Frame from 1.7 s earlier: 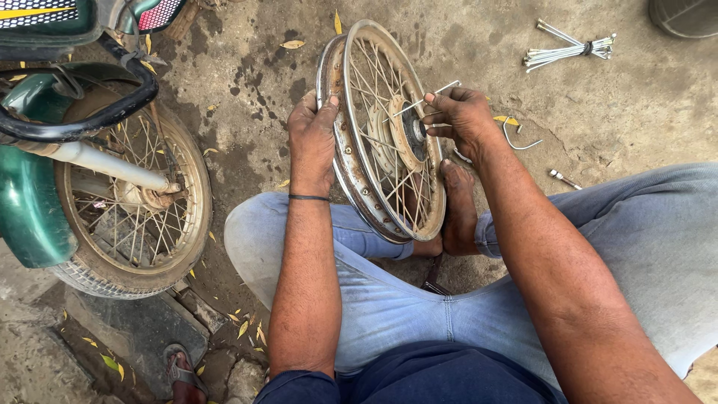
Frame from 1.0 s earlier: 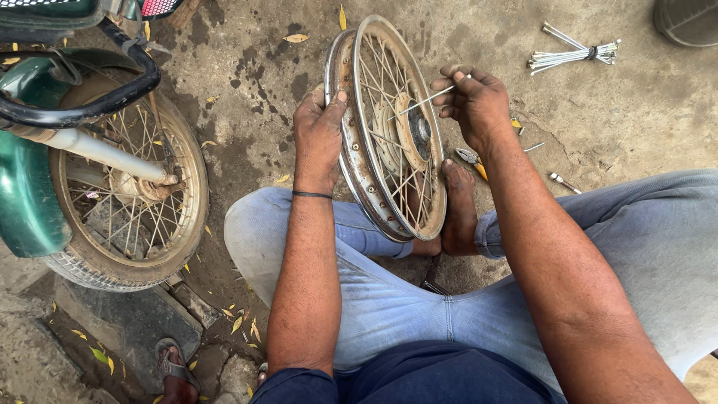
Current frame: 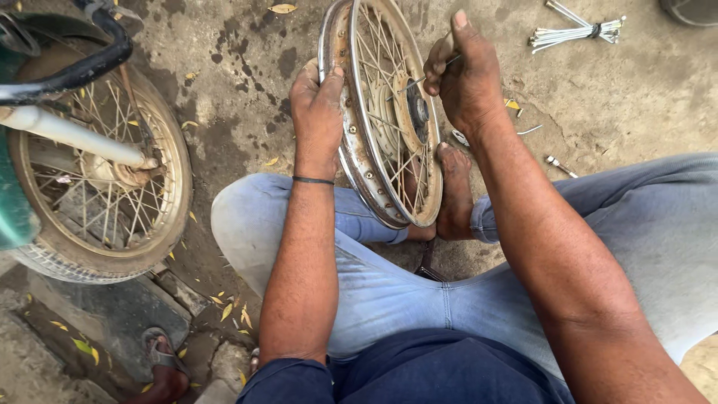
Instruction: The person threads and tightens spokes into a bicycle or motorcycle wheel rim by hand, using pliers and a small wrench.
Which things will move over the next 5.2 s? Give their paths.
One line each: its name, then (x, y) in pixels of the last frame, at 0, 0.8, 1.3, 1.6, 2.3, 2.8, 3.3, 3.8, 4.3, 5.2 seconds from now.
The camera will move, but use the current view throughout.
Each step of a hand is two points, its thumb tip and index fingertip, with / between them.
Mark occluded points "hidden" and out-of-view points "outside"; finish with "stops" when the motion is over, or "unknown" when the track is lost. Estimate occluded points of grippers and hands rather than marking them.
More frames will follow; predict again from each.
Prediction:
spoked wheel with double metal rim: (381, 110) (385, 108) (392, 111) (390, 108) (400, 106) (403, 106) (410, 105) (406, 98) (381, 134) (388, 116)
single metal spoke: (420, 81) (426, 81) (425, 82) (425, 82) (396, 102) (407, 100) (402, 102) (411, 91) (399, 101) (418, 92)
left hand: (336, 68)/(340, 56) (346, 75)/(351, 71) (346, 75)/(353, 69) (347, 74)/(351, 71) (358, 75)/(362, 67) (363, 75)/(365, 62) (370, 75)/(374, 61) (344, 87)/(363, 91) (326, 101)/(364, 98) (343, 128)/(360, 128)
right hand: (459, 16)/(447, 53) (479, 15)/(473, 62) (394, 52)/(430, 84) (459, 17)/(464, 62) (396, 53)/(425, 87) (449, 33)/(449, 69) (410, 51)/(423, 85) (446, 34)/(447, 76) (430, 30)/(424, 58) (435, 67)/(416, 69)

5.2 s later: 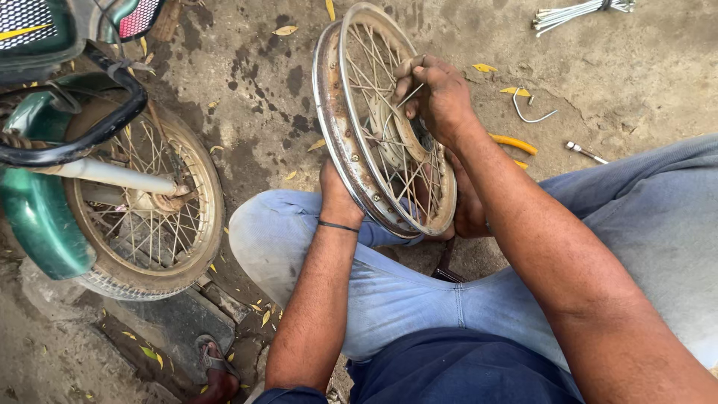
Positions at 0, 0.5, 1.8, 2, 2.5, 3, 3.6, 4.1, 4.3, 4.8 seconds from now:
spoked wheel with double metal rim: (384, 123) (377, 132) (397, 120) (399, 121) (394, 123) (387, 124) (391, 120) stops
single metal spoke: (408, 97) (387, 116) (422, 89) (423, 89) (415, 97) (404, 101) stops
yellow-handled pliers: (508, 146) (508, 146) (458, 95) (524, 14) (522, 52) (441, 112) (500, 46) (538, 46) (436, 94) (515, 31)
left hand: (342, 142)/(359, 139) (384, 150)/(366, 131) (379, 129)/(396, 137) (378, 129)/(393, 130) (409, 152)/(391, 138) (406, 155)/(379, 128) (406, 161)/(377, 138) (400, 161)/(377, 137) (394, 153)/(375, 137) (400, 158)/(376, 146)
right hand: (422, 70)/(403, 75) (393, 85)/(392, 70) (467, 87)/(465, 66) (490, 60)/(492, 40) (482, 73)/(494, 50) (462, 110)/(467, 83) (477, 80)/(488, 60) (484, 77)/(497, 67) (453, 110)/(459, 84) (466, 83)/(470, 79)

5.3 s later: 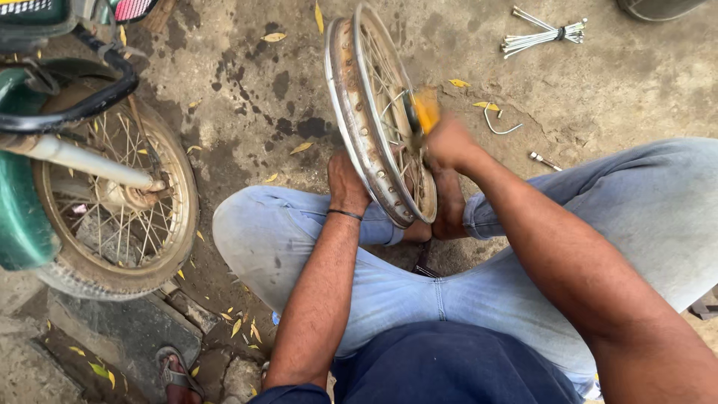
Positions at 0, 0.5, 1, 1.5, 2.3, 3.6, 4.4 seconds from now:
spoked wheel with double metal rim: (381, 116) (370, 119) (367, 121) (364, 121) (363, 121) (369, 84) (429, 66)
single metal spoke: (393, 102) (372, 116) hidden hidden hidden (398, 56) hidden
yellow-handled pliers: (424, 112) (412, 109) (432, 86) (427, 109) (400, 119) (437, 100) hidden
left hand: (379, 155)/(369, 154) (342, 132)/(355, 128) (327, 132)/(353, 130) (327, 130)/(357, 131) (325, 128)/(360, 131) (351, 59)/(374, 61) (436, 51)/(415, 43)
right hand: (434, 108)/(444, 98) (428, 128)/(434, 108) (423, 120)/(435, 105) (416, 129)/(432, 109) (402, 144)/(415, 124) (437, 129)/(434, 105) (480, 84)/(476, 77)

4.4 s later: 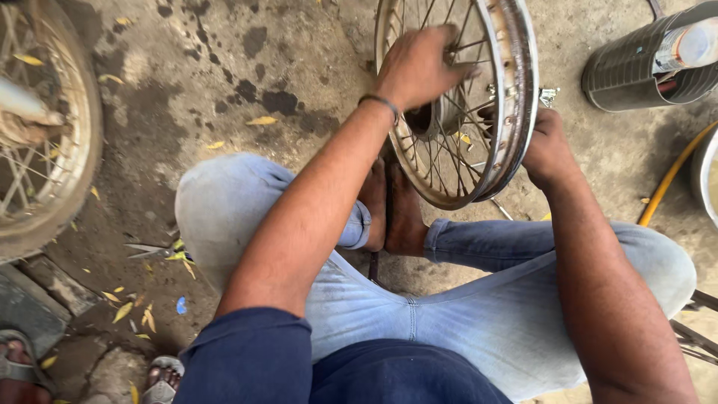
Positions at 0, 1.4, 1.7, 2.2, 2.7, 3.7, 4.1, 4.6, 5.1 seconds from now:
spoked wheel with double metal rim: (457, 90) (461, 84) (463, 78) (457, 73) (452, 75) (446, 66) (447, 66) (447, 63) (444, 59)
single metal spoke: hidden (499, 57) (494, 53) (491, 47) (507, 36) (499, 20) (503, 18) (505, 26) (500, 27)
yellow-handled pliers: hidden (492, 90) (486, 86) (489, 83) (505, 67) (487, 55) (487, 55) (493, 52) (511, 44)
left hand: (470, 78)/(450, 60) (481, 61)/(461, 47) (479, 56)/(458, 48) (479, 48)/(457, 39) (477, 50)/(453, 35) (473, 36)/(448, 30) (473, 33)/(448, 26) (469, 36)/(445, 28) (456, 38)/(428, 16)
right hand: (496, 126)/(492, 118) (501, 116)/(496, 109) (509, 106)/(496, 101) (509, 96)/(504, 97) (525, 79)/(524, 80) (494, 70)/(504, 73) (487, 64)/(498, 67) (508, 51)/(515, 53) (550, 26)/(540, 28)

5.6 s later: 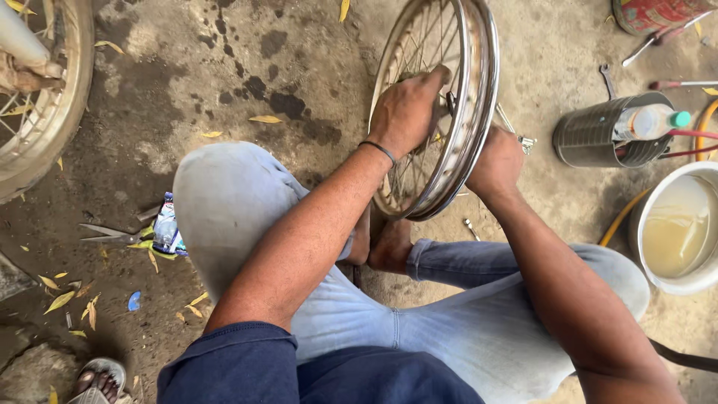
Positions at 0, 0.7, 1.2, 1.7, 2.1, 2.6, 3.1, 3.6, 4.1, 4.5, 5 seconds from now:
spoked wheel with double metal rim: (433, 103) (419, 114) (433, 121) (440, 121) (446, 118) (434, 111) (425, 106) (428, 113) (431, 117) (427, 113) (429, 130)
yellow-handled pliers: (451, 103) (481, 137) hidden hidden hidden hidden (394, 142) stops
small spoke nipple: hidden hidden hidden hidden (537, 90) (504, 118) (512, 115) (485, 127) (500, 134) hidden hidden
left hand: (444, 102)/(446, 76) (452, 124)/(456, 118) (466, 135)/(476, 121) (469, 136)/(485, 123) (472, 132)/(484, 124) (466, 128)/(478, 123) (476, 143)/(483, 135) (476, 136)/(490, 128) (467, 135)/(481, 133) (459, 135)/(471, 124) (463, 126)/(472, 131)
right hand: (463, 136)/(476, 139) (474, 144)/(478, 138) (475, 134)/(458, 130) (485, 139)/(473, 133) (557, 112)/(559, 100) (510, 122)/(515, 116) (520, 125)/(519, 118) (496, 132)/(502, 126) (501, 137)/(507, 133) (491, 144)/(501, 138) (487, 135)/(496, 127)

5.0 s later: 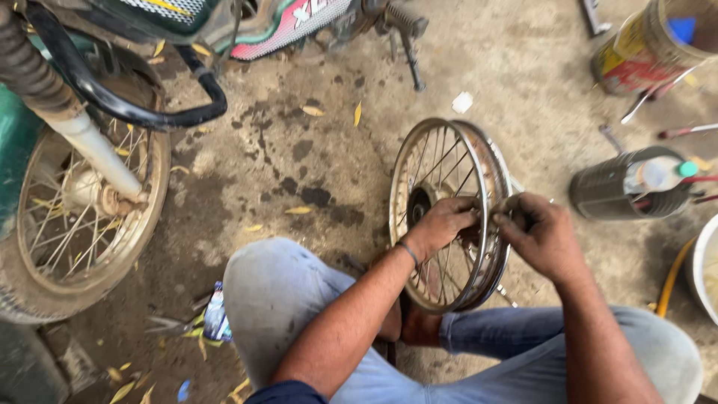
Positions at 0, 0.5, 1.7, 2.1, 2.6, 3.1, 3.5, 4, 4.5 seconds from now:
spoked wheel with double metal rim: (451, 215) (453, 205) (457, 212) (436, 219) (416, 222) (422, 219) (429, 220) stops
left hand: (480, 209)/(490, 212) (478, 208)/(490, 207) (465, 186)/(468, 182) (477, 221)/(476, 219) (435, 186)/(433, 194) (410, 176)/(417, 177) (419, 192)/(423, 183) (415, 191)/(413, 183) (407, 187)/(402, 185)
right hand: (500, 216)/(506, 208) (495, 213)/(509, 209) (519, 192)/(512, 190) (469, 202)/(461, 192) (446, 214)/(451, 194) (428, 221)/(440, 196) (428, 219)/(431, 205) (428, 215)/(430, 203) (426, 210)/(432, 203)

